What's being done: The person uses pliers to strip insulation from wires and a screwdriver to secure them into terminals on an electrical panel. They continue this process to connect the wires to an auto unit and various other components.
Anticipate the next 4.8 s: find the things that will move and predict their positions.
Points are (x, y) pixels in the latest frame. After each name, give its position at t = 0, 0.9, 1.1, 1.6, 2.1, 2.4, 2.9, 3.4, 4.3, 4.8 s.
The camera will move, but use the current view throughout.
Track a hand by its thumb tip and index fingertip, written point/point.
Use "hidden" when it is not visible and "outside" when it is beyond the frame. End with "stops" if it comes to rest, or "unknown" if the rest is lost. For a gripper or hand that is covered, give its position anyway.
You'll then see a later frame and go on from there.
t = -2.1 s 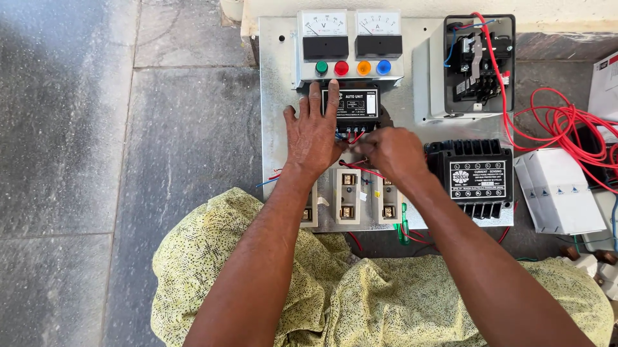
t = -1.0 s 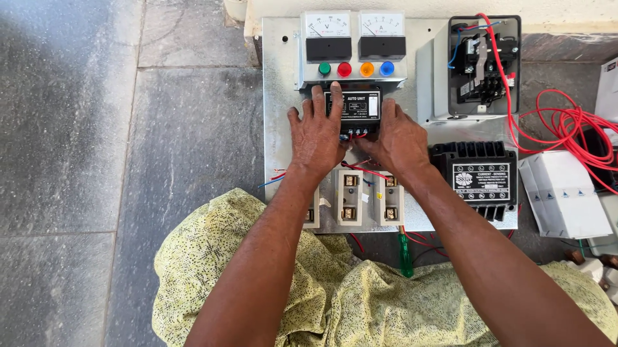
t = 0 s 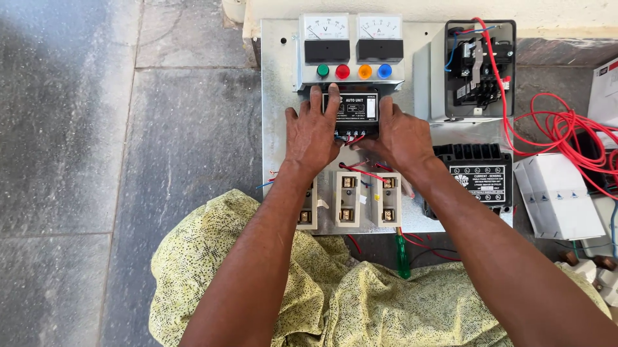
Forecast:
right hand: (358, 146)/(387, 110) (356, 144)/(386, 111) (362, 143)/(386, 111) (364, 152)/(360, 147) (356, 155)/(353, 150) (351, 150)/(354, 150) (360, 159)/(355, 152) (365, 159)/(358, 149) (361, 151)/(359, 149) (355, 142)/(357, 150)

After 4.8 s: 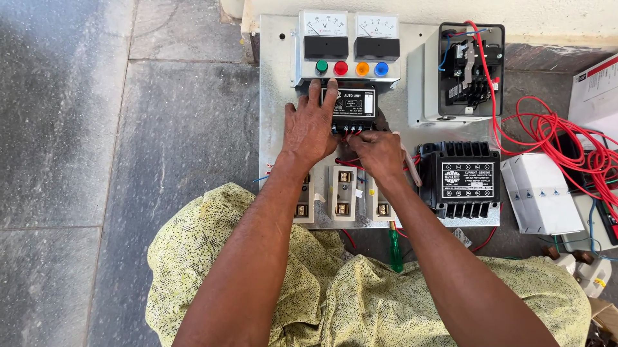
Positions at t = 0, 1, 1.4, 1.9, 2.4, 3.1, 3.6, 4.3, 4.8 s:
right hand: (351, 139)/(352, 147) (351, 141)/(349, 143) (357, 146)/(353, 144) (354, 142)/(356, 145) (349, 140)/(355, 147) (348, 141)/(357, 150) (349, 142)/(363, 144) (342, 143)/(377, 123) (347, 142)/(370, 152)

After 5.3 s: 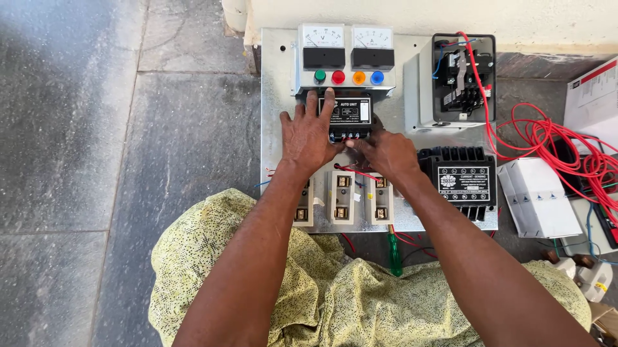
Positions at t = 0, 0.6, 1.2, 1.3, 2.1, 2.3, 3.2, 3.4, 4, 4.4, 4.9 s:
bunch of red, blue and white wires: (268, 177) (268, 177) (268, 177) (268, 177) (268, 177) (268, 177) (268, 177) (273, 176) (286, 171) hidden hidden
left hand: (344, 148)/(328, 89) (336, 151)/(327, 105) (353, 160)/(350, 157) (349, 159)/(348, 154) (353, 160)/(353, 159) (358, 162)/(360, 162) (357, 165)/(362, 152) (294, 159)/(298, 148) (287, 169)/(278, 169) (304, 176)/(300, 170) (303, 176)/(300, 174)
right hand: (347, 143)/(366, 150) (383, 151)/(390, 155) (412, 191)/(409, 180) (415, 192)/(411, 180) (410, 183)/(412, 167) (398, 188)/(407, 157) (400, 175)/(405, 150) (387, 182)/(388, 158) (360, 206)/(360, 194) (334, 196)/(331, 179) (314, 181)/(306, 171)

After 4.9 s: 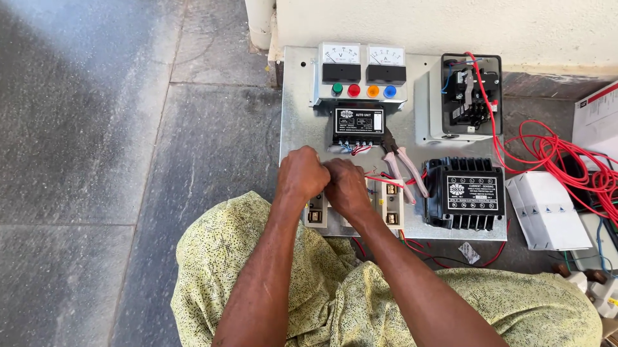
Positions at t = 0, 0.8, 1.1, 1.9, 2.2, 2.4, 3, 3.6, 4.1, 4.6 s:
left hand: (318, 171)/(315, 170) (321, 168)/(324, 163) (316, 171)/(325, 164) (293, 160)/(302, 152) (312, 156)/(299, 159) (316, 162)/(302, 161) (312, 163)/(306, 165) (330, 155)/(325, 160) (327, 165)/(331, 158) (324, 162)/(327, 161)
right hand: (327, 177)/(321, 168) (326, 162)/(331, 166) (324, 163)/(326, 163) (325, 164)/(331, 167) (324, 165)/(331, 166) (324, 165)/(332, 167) (325, 164)/(333, 167) (332, 162)/(334, 163) (330, 163)/(333, 165) (333, 163)/(338, 160)

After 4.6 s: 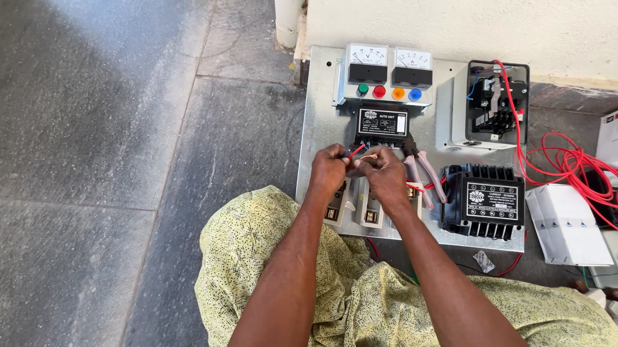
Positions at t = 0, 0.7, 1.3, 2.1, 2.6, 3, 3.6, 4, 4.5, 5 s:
pink-handled pliers: (415, 158) (415, 158) (413, 159) (450, 160) (387, 180) (367, 175) stops
bunch of red, blue and white wires: (354, 155) (360, 158) (349, 158) (351, 168) (348, 160) (347, 165) (347, 159) (350, 157) stops
right hand: (357, 162)/(363, 160) (372, 169)/(382, 178) (413, 166)/(429, 159) (443, 177)/(428, 167) (397, 209)/(410, 184) (379, 201)/(393, 185) (368, 200)/(373, 201) (369, 202)/(374, 198) (370, 207)/(376, 210) (362, 201)/(371, 171)

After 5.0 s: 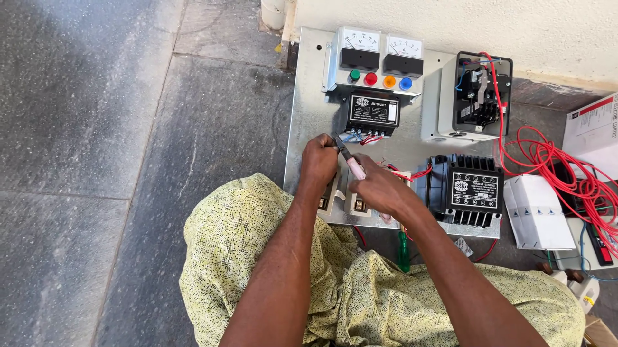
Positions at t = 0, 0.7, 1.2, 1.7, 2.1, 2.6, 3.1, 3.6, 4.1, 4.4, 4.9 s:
pink-handled pliers: (354, 167) (350, 171) (345, 172) (342, 171) (347, 166) (345, 167) (342, 168) (379, 144) (378, 187) (382, 176) (359, 184)
bunch of red, blue and white wires: (344, 145) (343, 140) (343, 140) (344, 139) (339, 137) (336, 134) (344, 133) (319, 145) (334, 143) stops
left hand: (333, 149)/(335, 150) (329, 147)/(335, 150) (325, 140)/(329, 153) (321, 142)/(325, 152) (323, 143)/(328, 145) (319, 140)/(326, 146) (320, 138)/(329, 147) (311, 140)/(324, 142) (329, 154)/(339, 147) stops
right hand: (355, 192)/(362, 162) (335, 169)/(338, 149) (337, 162)/(337, 155) (334, 159)/(335, 152) (335, 160)/(335, 156) (330, 153)/(329, 157) (333, 144)/(333, 134) (371, 124)/(358, 122) (373, 182)/(365, 172) (373, 191)/(361, 175) (367, 208)/(381, 190)

